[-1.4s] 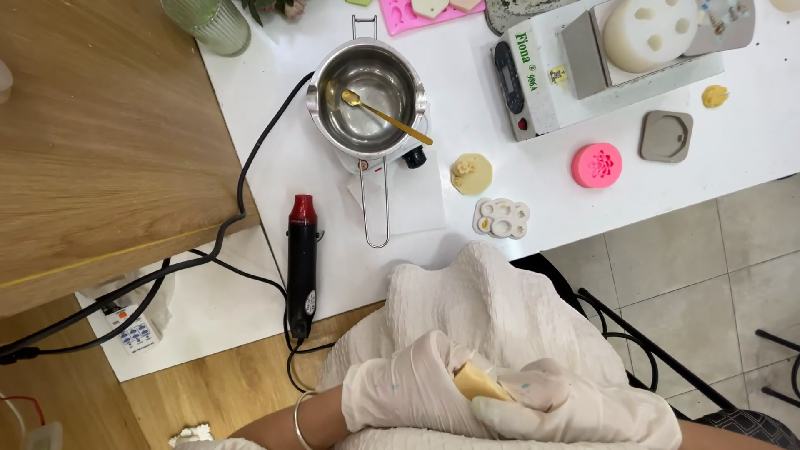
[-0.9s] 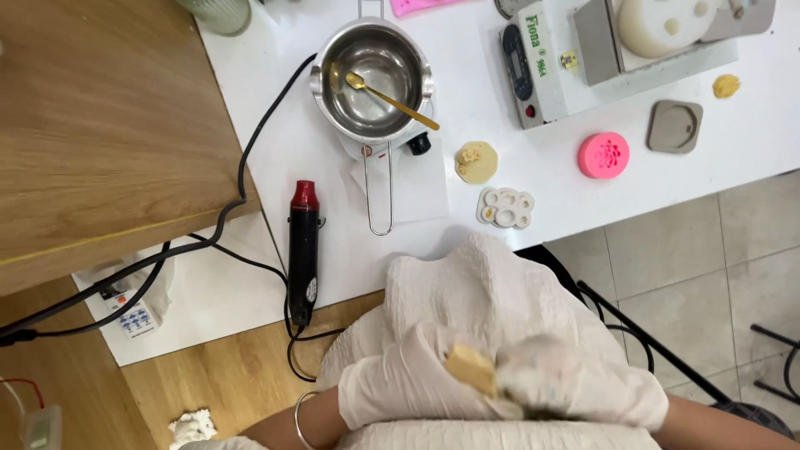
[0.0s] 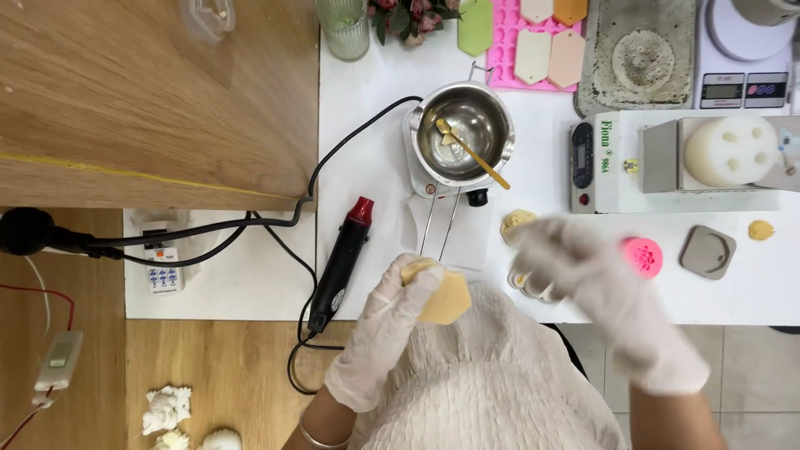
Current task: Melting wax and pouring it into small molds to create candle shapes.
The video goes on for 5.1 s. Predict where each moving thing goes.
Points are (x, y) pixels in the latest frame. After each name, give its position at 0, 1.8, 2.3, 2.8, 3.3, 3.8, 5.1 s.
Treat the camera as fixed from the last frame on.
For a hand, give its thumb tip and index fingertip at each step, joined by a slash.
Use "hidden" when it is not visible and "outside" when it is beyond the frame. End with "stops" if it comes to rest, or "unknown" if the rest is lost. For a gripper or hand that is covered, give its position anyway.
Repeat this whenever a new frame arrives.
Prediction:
tan hexagonal wax tablet: (440, 295) outside stops
green wax tablet: (475, 26) (471, 25) (508, 5) (503, 49) stops
gold spoon: (472, 154) (472, 154) (472, 154) (472, 154) (478, 152) (499, 145) (497, 154)
small tan wax chunk: (448, 140) (448, 140) (448, 140) (448, 140) (448, 140) (465, 125) (457, 134)
right hand: (523, 244)/(511, 243) (470, 47)/outside (507, 11)/outside outside/(496, 9) (513, 173)/(513, 197) (530, 162)/(540, 168) (518, 163)/(519, 164)

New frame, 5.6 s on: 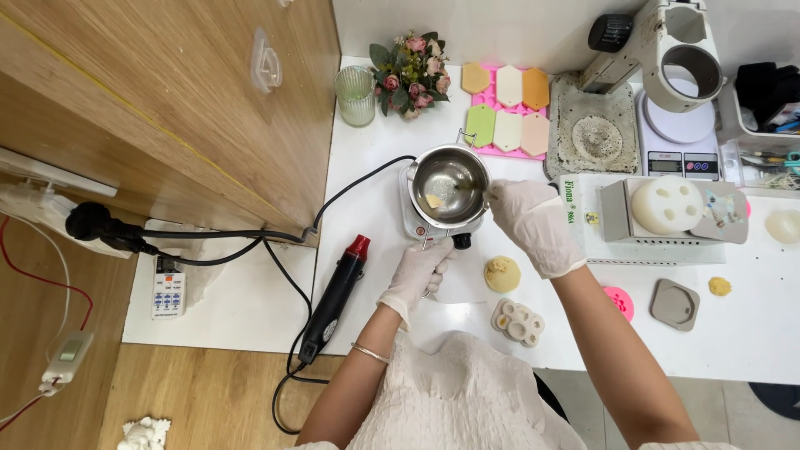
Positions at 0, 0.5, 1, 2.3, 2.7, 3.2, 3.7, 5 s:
gold spoon: (475, 199) (479, 190) (482, 184) (481, 198) (479, 196) (483, 198) (475, 197) (459, 194)
small tan wax chunk: (432, 200) (443, 188) (456, 173) (449, 203) (453, 195) (452, 203) (447, 194) (431, 193)

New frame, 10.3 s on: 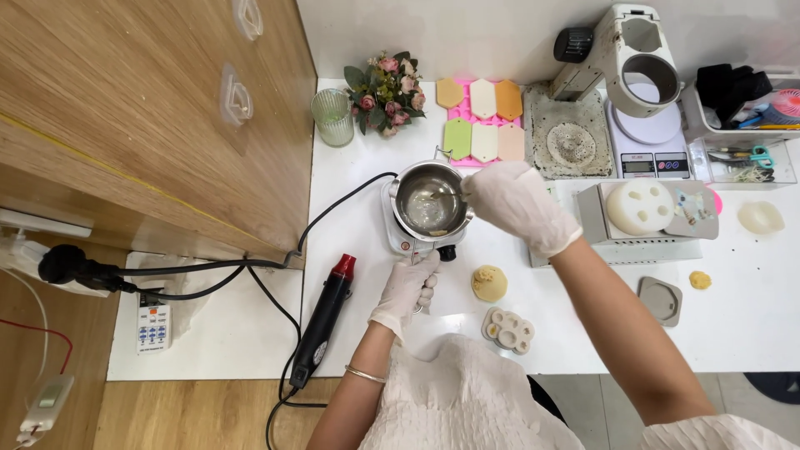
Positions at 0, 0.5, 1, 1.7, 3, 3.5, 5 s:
steel melting pot with wire handle: (431, 201) (436, 201) (436, 202) (443, 201) (448, 201) stops
gold spoon: (460, 195) (468, 221) (464, 203) (477, 205) (478, 209) (474, 228) (485, 210)
small tan wax chunk: (438, 231) (438, 232) (433, 198) (440, 209) (449, 201) (448, 210) (466, 191)
right hand: (472, 191)/(479, 195) (480, 211)/(496, 216) (481, 205)/(486, 207) (496, 209)/(494, 209) (504, 212)/(499, 216) (488, 233)/(487, 238) (506, 225)/(501, 222)

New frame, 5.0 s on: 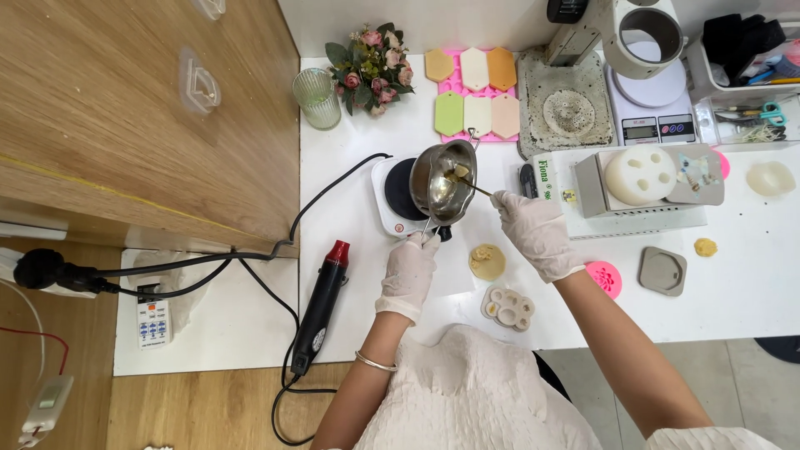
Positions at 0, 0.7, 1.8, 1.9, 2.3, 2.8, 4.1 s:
steel melting pot with wire handle: (444, 181) (446, 181) (422, 179) (422, 179) (422, 178) (424, 179) (431, 177)
gold spoon: (480, 190) (470, 214) (522, 319) (521, 319) (520, 322) (517, 324) (472, 186)
small tan wax chunk: (460, 171) (444, 192) (434, 191) (434, 191) (434, 191) (434, 191) (447, 188)
right hand: (502, 205)/(497, 202) (486, 220)/(486, 230) (550, 338)/(543, 340) (547, 339)/(543, 340) (544, 343)/(539, 338) (537, 352)/(536, 343) (492, 198)/(485, 195)

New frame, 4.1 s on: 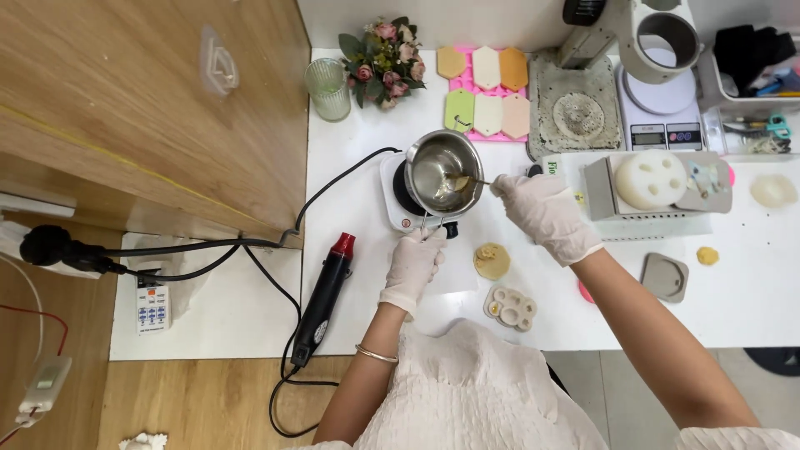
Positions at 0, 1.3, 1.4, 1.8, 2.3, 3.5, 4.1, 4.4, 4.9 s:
steel melting pot with wire handle: (444, 172) (455, 172) (455, 170) (447, 163) (436, 160) stops
gold spoon: (485, 183) (481, 194) (481, 194) (490, 193) (529, 265) (527, 300) (532, 284) (532, 204) (487, 182)
small tan wax chunk: (460, 184) (451, 179) (452, 177) (450, 175) (444, 168) stops
left hand: (444, 237)/(446, 235) (449, 227)/(439, 240) (449, 227)/(440, 240) (447, 221)/(444, 232) (443, 220)/(442, 227) (440, 215)/(436, 219) (440, 215)/(443, 222) (444, 214)/(451, 230) (446, 215)/(450, 231)
right hand: (505, 195)/(498, 192) (502, 201)/(502, 208) (498, 203)/(499, 209) (519, 204)/(514, 215) (561, 283)/(552, 288) (558, 315)/(560, 317) (573, 300)/(562, 299) (560, 229)/(563, 226) (513, 195)/(517, 195)

